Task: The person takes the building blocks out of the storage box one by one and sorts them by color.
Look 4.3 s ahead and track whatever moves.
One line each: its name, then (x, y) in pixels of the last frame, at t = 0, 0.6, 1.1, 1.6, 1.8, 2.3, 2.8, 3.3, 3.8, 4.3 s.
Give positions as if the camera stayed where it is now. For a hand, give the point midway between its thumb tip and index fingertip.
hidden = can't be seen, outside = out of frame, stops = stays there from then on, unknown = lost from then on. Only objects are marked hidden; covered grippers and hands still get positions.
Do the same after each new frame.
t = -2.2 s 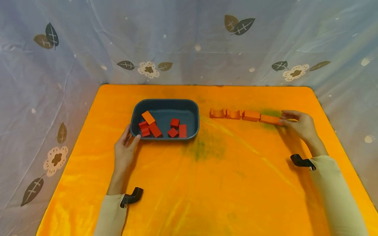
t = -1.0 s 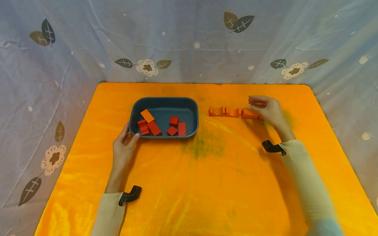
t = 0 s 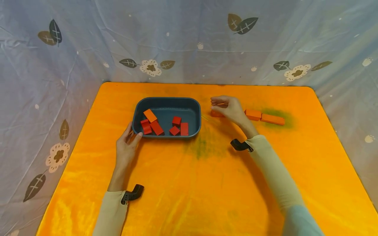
orange rectangular block: (150, 116) (150, 116) (150, 116) (150, 116) (149, 115) (152, 114) (153, 114) (162, 111) (177, 106) (191, 105)
right hand: (212, 103) (187, 106) (163, 115) (153, 117) (152, 121) (158, 118) (157, 113) (164, 109) (183, 105) (198, 103)

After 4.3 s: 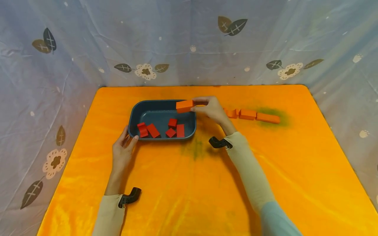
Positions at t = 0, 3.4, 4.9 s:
orange rectangular block: (185, 106) (290, 121) (290, 121)
right hand: (192, 104) (302, 117) (180, 128)

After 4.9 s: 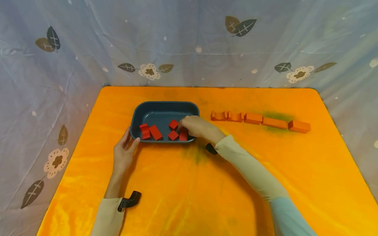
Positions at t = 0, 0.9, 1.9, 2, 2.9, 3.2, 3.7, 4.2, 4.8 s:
flat red rectangular block: (183, 135) (187, 121) (215, 133) stops
right hand: (184, 130) (192, 121) (220, 134) (220, 134) (217, 123) (195, 120) (175, 124) stops

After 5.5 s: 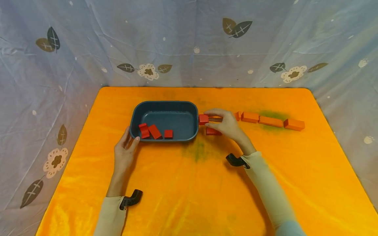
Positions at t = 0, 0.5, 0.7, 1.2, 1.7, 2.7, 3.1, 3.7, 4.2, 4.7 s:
red cube: (203, 119) (225, 129) (228, 131) stops
red cube: (168, 134) (168, 134) (168, 134) (168, 134) (168, 134) (168, 134) (168, 133) (170, 127) (188, 125) (216, 123)
right hand: (205, 119) (227, 129) (230, 132) (231, 132) (231, 130) (184, 126) (169, 132) (169, 128) (189, 124) (219, 122)

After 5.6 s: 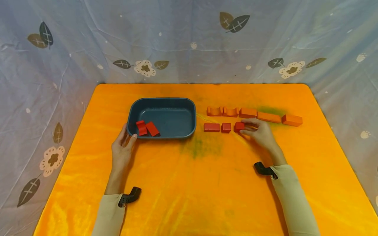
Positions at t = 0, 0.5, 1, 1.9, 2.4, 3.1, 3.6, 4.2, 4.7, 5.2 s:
thick red rectangular block: (152, 128) (152, 128) (152, 128) (152, 128) (151, 128) (157, 125) (163, 122) (189, 119) (225, 118) (255, 124)
right hand: (242, 126) (241, 127) (239, 121) (171, 124) (151, 133) (161, 124) (167, 121) (196, 118) (232, 117) (262, 124)

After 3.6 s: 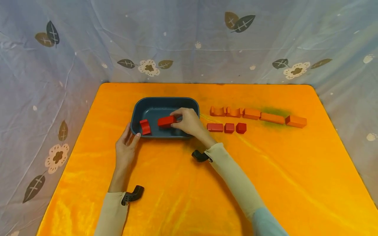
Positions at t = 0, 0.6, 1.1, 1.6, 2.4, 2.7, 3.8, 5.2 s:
thick red rectangular block: (167, 121) (193, 118) (229, 118) (259, 125) (256, 130) stops
right hand: (171, 120) (200, 118) (236, 117) (266, 125) (264, 130) (267, 127) (184, 124) (156, 124)

